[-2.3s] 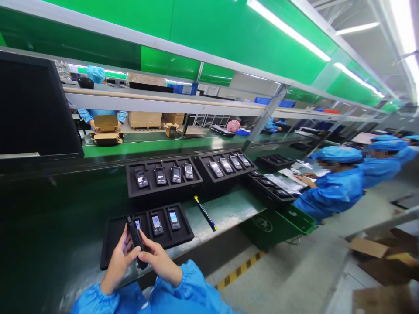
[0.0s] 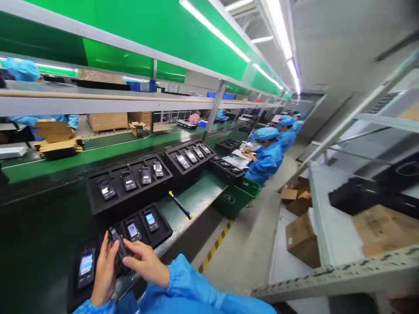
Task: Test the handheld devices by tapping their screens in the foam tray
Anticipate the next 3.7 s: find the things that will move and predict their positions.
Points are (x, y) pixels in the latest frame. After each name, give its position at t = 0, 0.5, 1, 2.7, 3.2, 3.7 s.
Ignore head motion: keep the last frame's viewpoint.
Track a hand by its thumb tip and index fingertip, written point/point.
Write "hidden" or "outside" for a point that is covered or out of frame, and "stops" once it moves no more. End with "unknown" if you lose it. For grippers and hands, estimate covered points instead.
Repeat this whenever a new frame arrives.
black handheld device with screen: (118, 251) (111, 261) (111, 263) (115, 247) stops
black handheld device with screen: (134, 231) (134, 231) (134, 231) (138, 224) (138, 239) (86, 280)
left hand: (116, 241)/(108, 232) (111, 247)/(99, 238) (111, 251)/(100, 240) (142, 221)/(145, 221) (135, 230)/(135, 226) (81, 267)/(73, 256)
right hand: (121, 264)/(119, 242) (116, 268)/(113, 247) (117, 268)/(112, 249) unknown

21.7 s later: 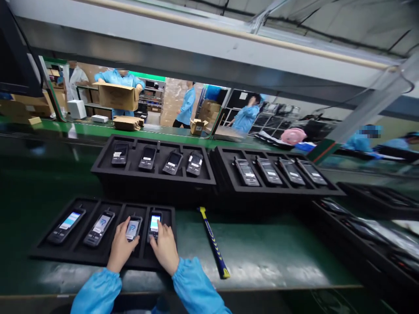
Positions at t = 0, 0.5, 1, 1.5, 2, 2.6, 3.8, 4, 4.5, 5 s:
black handheld device with screen: (155, 226) (154, 225) (130, 236) (129, 243) (127, 246) (129, 244) (159, 232) (155, 230) (160, 230) (160, 230)
left hand: (137, 233)/(129, 217) (131, 230)/(128, 220) (134, 231)/(126, 218) (126, 235)/(122, 223) (129, 245)/(120, 224) (125, 240)/(116, 225) (69, 233)/(65, 224) (74, 235)/(69, 226) (73, 238)/(67, 235) (74, 237)/(70, 233)
right hand: (155, 237)/(159, 222) (159, 231)/(164, 219) (137, 252)/(141, 226) (135, 255)/(130, 245) (134, 250)/(131, 230) (135, 258)/(133, 229) (164, 226)/(163, 221) (161, 231)/(162, 219) (164, 252)/(163, 239) (164, 251)/(164, 238)

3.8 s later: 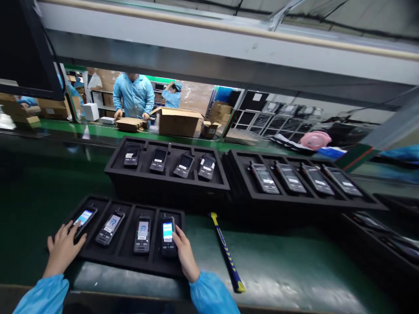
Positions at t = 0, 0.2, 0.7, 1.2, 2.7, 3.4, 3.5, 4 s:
left hand: (82, 229)/(78, 221) (86, 232)/(82, 223) (85, 235)/(80, 231) (86, 234)/(82, 230) (93, 220)/(81, 209) (91, 220)/(89, 212) (91, 220)/(90, 213) (89, 226)/(81, 217)
right hand: (174, 230)/(172, 224) (170, 234)/(171, 222) (174, 257)/(173, 243) (173, 256)/(174, 243) (170, 236)/(174, 224) (171, 234)/(176, 220) stops

